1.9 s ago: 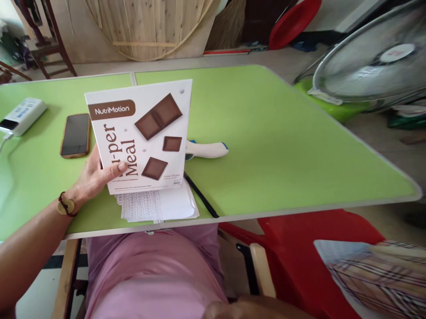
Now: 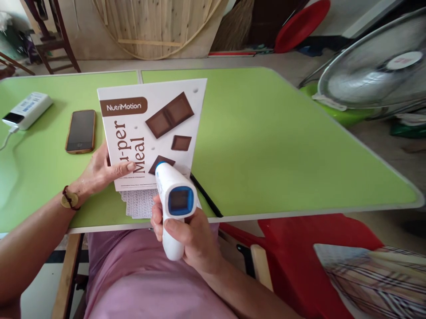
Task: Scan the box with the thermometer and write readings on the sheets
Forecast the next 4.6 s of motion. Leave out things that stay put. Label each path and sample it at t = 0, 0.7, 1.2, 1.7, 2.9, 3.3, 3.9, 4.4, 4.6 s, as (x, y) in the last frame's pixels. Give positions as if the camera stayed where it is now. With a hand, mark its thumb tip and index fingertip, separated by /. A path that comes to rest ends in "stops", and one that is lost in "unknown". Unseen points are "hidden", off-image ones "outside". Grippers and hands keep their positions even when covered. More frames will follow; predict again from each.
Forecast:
white NutriMotion Super Meal box: (152, 135) (153, 135) (152, 134) (152, 137) (140, 116) (143, 110) stops
white and blue infrared thermometer: (174, 203) (173, 202) (173, 203) (218, 137) (202, 146) stops
black pen: (206, 195) (206, 195) (206, 195) (206, 195) (206, 195) (214, 180) (261, 204) (227, 185) (228, 197)
left hand: (139, 167)/(134, 151) (138, 167)/(135, 151) (139, 169)/(135, 152) (139, 170)/(138, 153) (132, 159)/(119, 139) unknown
right hand: (160, 222)/(159, 221) (159, 220)/(158, 223) (158, 221)/(155, 219) (213, 152)/(216, 134) (193, 170)/(195, 169) (205, 177)/(190, 169) (217, 183)/(198, 173) (184, 190)/(182, 189) (183, 191)/(182, 190)

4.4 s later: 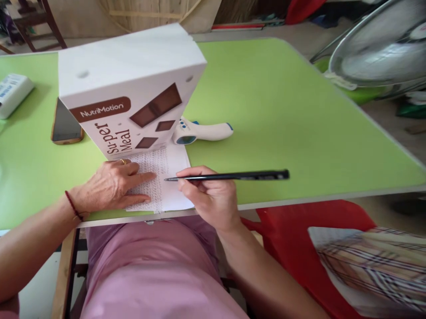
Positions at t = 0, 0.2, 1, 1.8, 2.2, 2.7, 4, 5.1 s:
black pen: (228, 176) (228, 189) (217, 191) (219, 190) (222, 190) (220, 189) (231, 188) (224, 187)

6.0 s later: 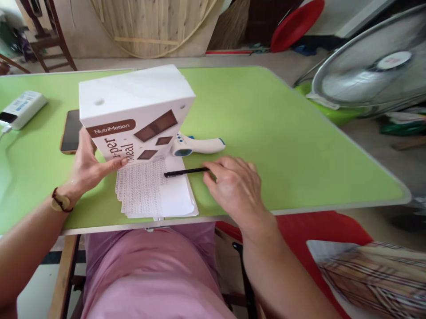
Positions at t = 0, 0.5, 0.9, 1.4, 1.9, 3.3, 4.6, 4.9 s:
white NutriMotion Super Meal box: (137, 116) (137, 123) (150, 133) (148, 132) (148, 132) (148, 132) (144, 134) (133, 110)
white and blue infrared thermometer: (196, 145) (196, 145) (196, 145) (194, 146) hidden (177, 155) (197, 148) (188, 146)
black pen: (190, 171) (186, 171) (193, 184) stops
right hand: (207, 171)/(200, 168) (200, 167)/(196, 166) (195, 154)/(187, 140) (193, 152)/(185, 140) (230, 163)/(226, 146) (158, 177)/(156, 170) (190, 152)/(185, 141) (190, 154)/(184, 143)

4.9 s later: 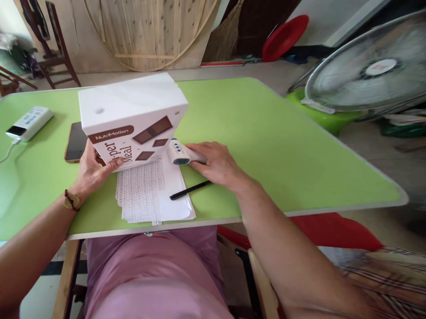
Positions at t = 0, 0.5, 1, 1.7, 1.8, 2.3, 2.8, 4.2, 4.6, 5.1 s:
black pen: (192, 189) (192, 189) (192, 189) (221, 202) (225, 204) (212, 203) (211, 205) (214, 204) (217, 203) (221, 203)
left hand: (125, 161)/(110, 139) (117, 150)/(107, 139) (147, 210)/(146, 188) (153, 221)/(160, 193) stops
right hand: (189, 161)/(182, 150) (190, 161)/(183, 149) (210, 184)/(198, 182) (180, 192)/(175, 189) (177, 193)/(176, 193) (173, 195)/(174, 199) (174, 196)/(175, 201) (176, 194)/(177, 200) (179, 192)/(181, 199) (179, 194)/(182, 200)

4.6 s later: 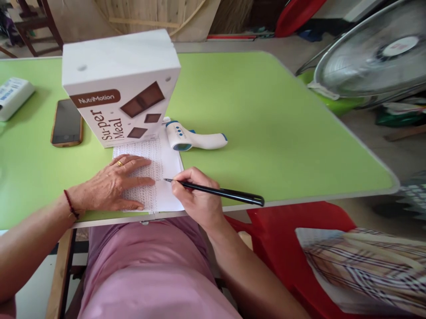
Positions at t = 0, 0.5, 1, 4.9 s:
black pen: (214, 191) (218, 190) (211, 190) (186, 182)
left hand: (145, 208)/(154, 185) (145, 208)/(155, 184) (145, 208)/(155, 184) (117, 131)/(107, 105)
right hand: (175, 180)/(176, 187) (175, 181)/(177, 187) (172, 181)/(174, 186) (196, 153)/(187, 141)

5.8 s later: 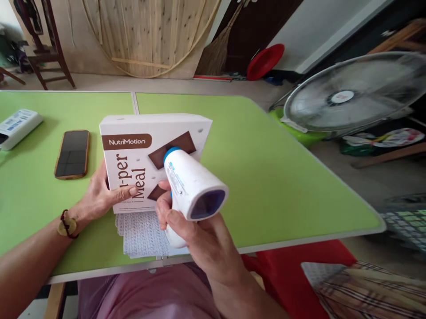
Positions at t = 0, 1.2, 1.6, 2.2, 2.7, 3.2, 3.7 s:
white NutriMotion Super Meal box: (152, 162) (155, 162) (125, 129) (131, 134) stops
white and blue infrared thermometer: (190, 191) (189, 196) (197, 180) (192, 180) (198, 179) stops
black pen: (193, 215) (193, 215) (193, 215) (193, 215) (194, 214) (237, 222) (242, 238)
left hand: (141, 190)/(133, 177) (138, 197)/(133, 163) (126, 172)/(113, 149) (125, 174)/(87, 133) (158, 253)/(160, 195) (166, 248)/(168, 211) (165, 245)/(175, 222)
right hand: (160, 214)/(164, 191) (169, 216)/(170, 204) (199, 190)/(195, 170) (200, 190)/(196, 179) (204, 212)/(199, 211) (193, 217)/(192, 215) (189, 221)/(191, 226)

